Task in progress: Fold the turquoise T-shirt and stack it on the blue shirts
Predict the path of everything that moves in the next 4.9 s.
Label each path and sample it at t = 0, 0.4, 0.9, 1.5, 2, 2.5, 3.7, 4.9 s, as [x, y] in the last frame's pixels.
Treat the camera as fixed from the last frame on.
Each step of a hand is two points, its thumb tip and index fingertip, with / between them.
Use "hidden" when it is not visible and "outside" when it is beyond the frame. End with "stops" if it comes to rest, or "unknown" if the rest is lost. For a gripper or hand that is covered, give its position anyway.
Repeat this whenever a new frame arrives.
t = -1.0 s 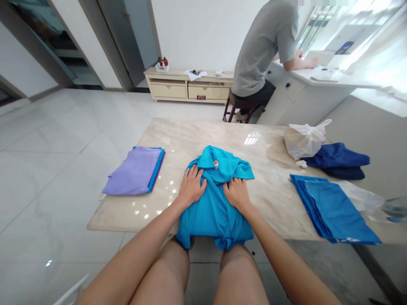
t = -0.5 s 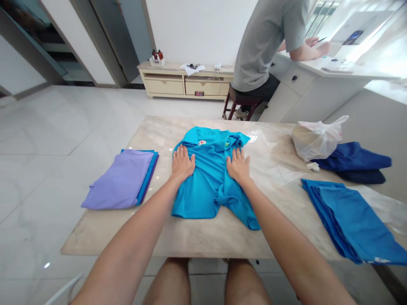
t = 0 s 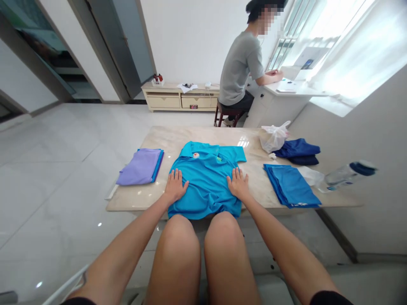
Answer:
turquoise T-shirt: [207, 179] [215, 187] [213, 184] [213, 189] [210, 185] stops
left hand: [187, 181]/[181, 171] [199, 176]/[198, 174] [196, 162]/[192, 154] [168, 185]/[164, 175] [194, 167]/[191, 159] [196, 161]/[192, 152] [175, 175]/[175, 165] unknown
right hand: [228, 177]/[233, 169] [235, 174]/[237, 173] [236, 162]/[242, 157] [243, 181]/[252, 176] [227, 166]/[230, 160] [219, 157]/[222, 149] [229, 177]/[233, 169] [229, 178]/[232, 166]

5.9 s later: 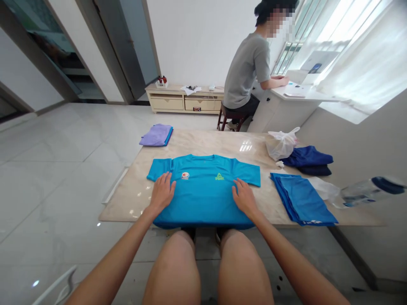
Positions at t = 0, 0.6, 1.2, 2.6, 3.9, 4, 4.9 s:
left hand: [175, 183]/[172, 174] [151, 167]/[145, 162] [172, 183]/[166, 177] unknown
right hand: [232, 187]/[232, 180] [244, 166]/[248, 161] [231, 181]/[235, 175] [221, 199]/[223, 186] [251, 167]/[256, 172] [253, 167]/[256, 171] [233, 160]/[235, 160]

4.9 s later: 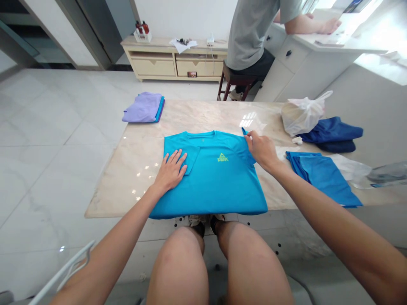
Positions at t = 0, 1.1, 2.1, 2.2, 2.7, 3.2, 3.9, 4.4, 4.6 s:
turquoise T-shirt: [209, 175] [209, 176] [205, 180] [204, 177] [206, 180] [204, 172] [203, 147] [202, 154] [201, 154]
left hand: [186, 165]/[187, 154] [194, 159]/[196, 149] [170, 160]/[168, 152] [171, 156]/[169, 146] [180, 155]/[175, 150] [174, 136]/[171, 132] [171, 129]/[170, 126] [169, 170]/[176, 170] [164, 168]/[171, 167]
right hand: [244, 137]/[245, 137] [219, 141]/[219, 144] [251, 156]/[246, 158] [243, 149]/[241, 149] [228, 153]/[229, 147] [229, 130]/[229, 128] [236, 123]/[236, 124] [238, 163]/[231, 163] [238, 164]/[231, 163]

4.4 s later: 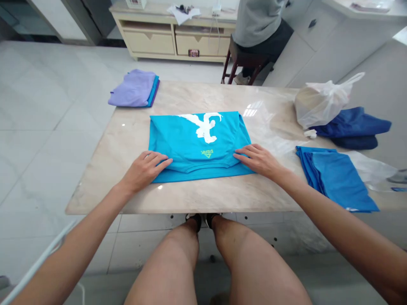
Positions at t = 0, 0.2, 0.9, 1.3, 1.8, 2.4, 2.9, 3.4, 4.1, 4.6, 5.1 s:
turquoise T-shirt: [200, 147] [199, 147] [201, 153] [201, 153] [198, 152] [198, 152] [199, 151] [199, 152] [205, 150] [204, 149] [214, 167]
left hand: [161, 164]/[170, 163] [156, 161]/[164, 160] [152, 178]/[154, 180] [180, 200]/[183, 201] [187, 208]/[192, 208] [186, 203]/[190, 203] [186, 201]/[189, 201] [187, 203]/[189, 203] [254, 168]/[238, 155] [238, 161]/[236, 159] [265, 202]/[247, 188]
right hand: [241, 158]/[232, 157] [241, 159]/[233, 158] [279, 157]/[270, 157] [257, 167]/[254, 168] [235, 171]/[237, 168] [229, 176]/[236, 175] [231, 176]/[238, 179] [238, 171]/[242, 175] [270, 162]/[264, 163] [271, 166]/[265, 168] [270, 164]/[264, 165]

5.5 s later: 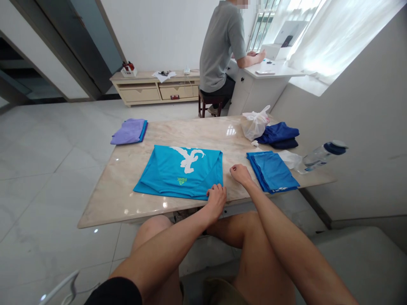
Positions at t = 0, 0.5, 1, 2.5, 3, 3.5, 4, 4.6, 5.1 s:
turquoise T-shirt: [182, 172] [183, 172] [188, 182] [169, 183] [171, 185] stops
left hand: [222, 200]/[223, 193] [215, 195]/[214, 188] [223, 210]/[225, 206] [150, 199]/[148, 208] [144, 200]/[142, 212] [142, 200]/[138, 210] [172, 164]/[174, 156] [158, 171]/[157, 165] [158, 193]/[153, 197]
right hand: [232, 169]/[231, 171] [229, 168]/[228, 168] [222, 163]/[225, 168] [165, 154]/[169, 154] [177, 152]/[180, 154] [194, 155]/[195, 156] [184, 166]/[189, 158] [195, 167]/[197, 159] [191, 186]/[194, 190]

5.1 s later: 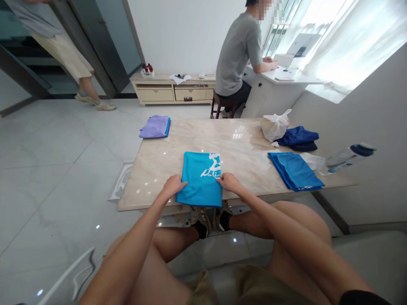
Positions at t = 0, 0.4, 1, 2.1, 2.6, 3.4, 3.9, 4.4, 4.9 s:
turquoise T-shirt: [201, 179] [206, 184] [205, 182] [209, 157] [211, 152] [209, 178] [206, 176] stops
left hand: [187, 184]/[182, 187] [190, 175]/[184, 179] [196, 179]/[188, 187] [189, 149]/[184, 153] [189, 148]/[182, 153] [194, 181]/[188, 189] [189, 174]/[186, 173] [192, 190]/[201, 183] [190, 189]/[188, 193]
right hand: [218, 180]/[220, 184] [219, 176]/[222, 178] [216, 181]/[222, 183] [227, 141]/[230, 147] [233, 140]/[235, 145] [223, 178]/[234, 184] [228, 178]/[234, 180] [216, 207]/[208, 193] [214, 171]/[214, 164]

